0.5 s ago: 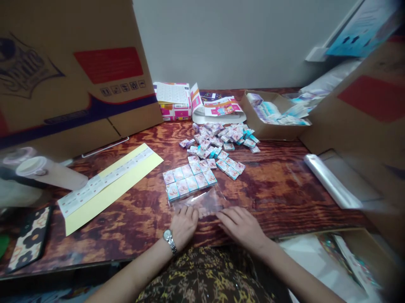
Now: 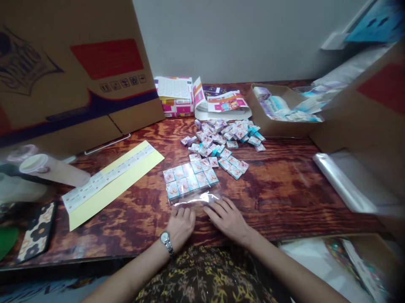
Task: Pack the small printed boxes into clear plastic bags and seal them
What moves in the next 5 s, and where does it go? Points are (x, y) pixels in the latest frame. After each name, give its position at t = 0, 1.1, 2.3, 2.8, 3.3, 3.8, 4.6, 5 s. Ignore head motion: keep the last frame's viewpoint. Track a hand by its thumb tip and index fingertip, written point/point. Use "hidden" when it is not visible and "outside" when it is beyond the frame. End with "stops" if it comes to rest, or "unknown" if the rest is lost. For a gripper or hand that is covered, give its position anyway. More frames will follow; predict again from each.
clear bag filled with small printed boxes: (191, 181) (190, 176) (187, 175) (189, 172) stops
left hand: (190, 217)/(193, 212) (182, 198)/(185, 199) (194, 201)/(202, 192) (193, 195)/(197, 183) (192, 192)/(200, 180) (191, 192)/(200, 181) (196, 191)/(205, 180) (197, 193)/(201, 182)
right hand: (213, 214)/(204, 208) (205, 189)/(204, 191) (196, 176)/(197, 176) (206, 170)/(203, 163) (215, 183)/(212, 180) (218, 170)/(216, 174) (210, 179)/(214, 165) (199, 175)/(193, 172)

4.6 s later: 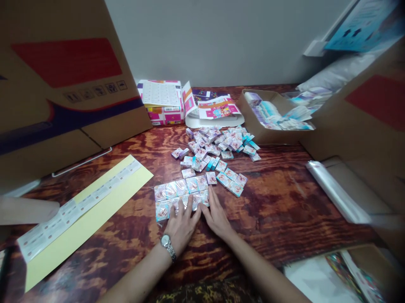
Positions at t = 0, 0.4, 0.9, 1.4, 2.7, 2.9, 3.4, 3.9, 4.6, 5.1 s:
clear bag filled with small printed boxes: (182, 196) (181, 196) (179, 198) (180, 197) (183, 195) (183, 195) (184, 195) (182, 195) (182, 221) (173, 215)
yellow sheet of white labels: (88, 217) (88, 217) (88, 217) (88, 217) (88, 217) (88, 217) (88, 217) (88, 217) (88, 217) (91, 206)
left hand: (191, 218)/(201, 204) (192, 220)/(197, 205) (167, 241)/(159, 233) (157, 221)/(159, 219) (155, 205)/(155, 207) (151, 210)/(153, 208) (178, 217)/(173, 197) (172, 212)/(162, 194) (155, 252)/(148, 227) (43, 222)/outside
right hand: (206, 203)/(210, 185) (194, 203)/(187, 199) (183, 206)/(178, 204) (180, 210)/(176, 205) (179, 210)/(175, 205) (180, 210)/(175, 205) (187, 213)/(180, 202) (200, 207)/(200, 189) (199, 204)/(195, 189) (81, 211)/(75, 204)

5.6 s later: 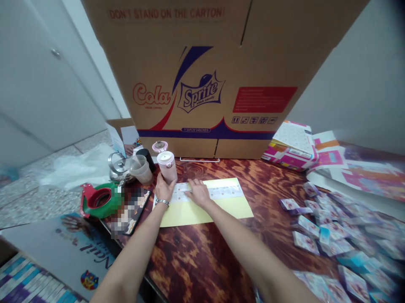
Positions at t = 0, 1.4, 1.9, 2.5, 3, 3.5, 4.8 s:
clear bag filled with small printed boxes: (304, 290) (304, 290) (304, 290) (304, 290) outside outside outside
yellow sheet of white labels: (206, 201) (206, 202) (205, 201) (200, 203) (213, 209) stops
white label sticker: hidden (189, 186) (187, 183) outside outside outside hidden
left hand: (175, 180)/(160, 171) (181, 199)/(181, 193) (181, 198)/(177, 189) (188, 199)/(184, 195) outside outside outside
right hand: (186, 192)/(188, 180) (191, 185)/(187, 185) (194, 180)/(192, 181) outside outside outside outside

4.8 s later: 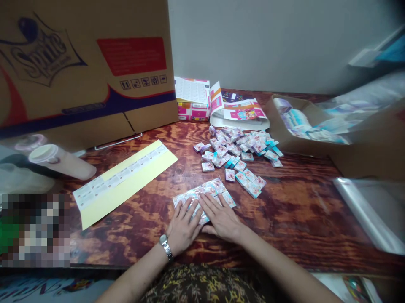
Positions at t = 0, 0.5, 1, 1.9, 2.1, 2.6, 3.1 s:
pale pink bottle with flip lid: (63, 162) (66, 165) (82, 161) (103, 156) (107, 152) (132, 140) (130, 137)
left hand: (200, 225)/(204, 209) (93, 176)/(57, 175) unknown
right hand: (203, 229)/(200, 201) (206, 219)/(203, 197) (151, 197)/(148, 180) stops

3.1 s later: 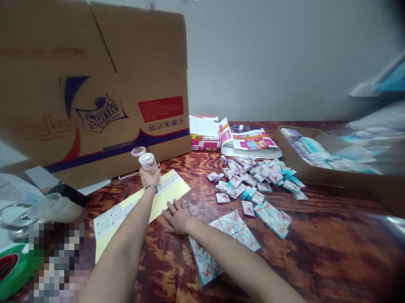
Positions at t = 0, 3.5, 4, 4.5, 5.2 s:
right hand: (163, 232)/(163, 211) outside outside outside outside

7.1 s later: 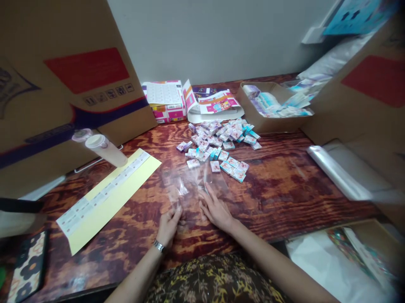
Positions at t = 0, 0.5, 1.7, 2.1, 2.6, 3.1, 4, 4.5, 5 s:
empty clear plastic bag: (192, 194) (189, 190) (177, 196) (184, 199) (178, 207) (180, 211) (176, 210) (179, 209) (179, 207)
small turquoise printed box: (227, 167) (227, 167) (227, 167) (227, 167) (227, 167) (227, 167) (227, 167) (215, 171) (203, 175)
left hand: (183, 207)/(183, 216) (177, 207)/(178, 222) (187, 233)/(193, 223) (178, 211)/(179, 200) (169, 215)/(177, 199) (168, 215)/(176, 199) (165, 217)/(173, 200) (161, 220)/(169, 201) (160, 219)/(168, 202)
right hand: (204, 205)/(200, 192) (197, 201)/(191, 188) (180, 204)/(174, 178) (183, 212)/(172, 183) (182, 215)/(170, 188) (210, 169)/(213, 160) (247, 167)/(245, 156) (203, 162)/(196, 156) (206, 173)/(199, 167)

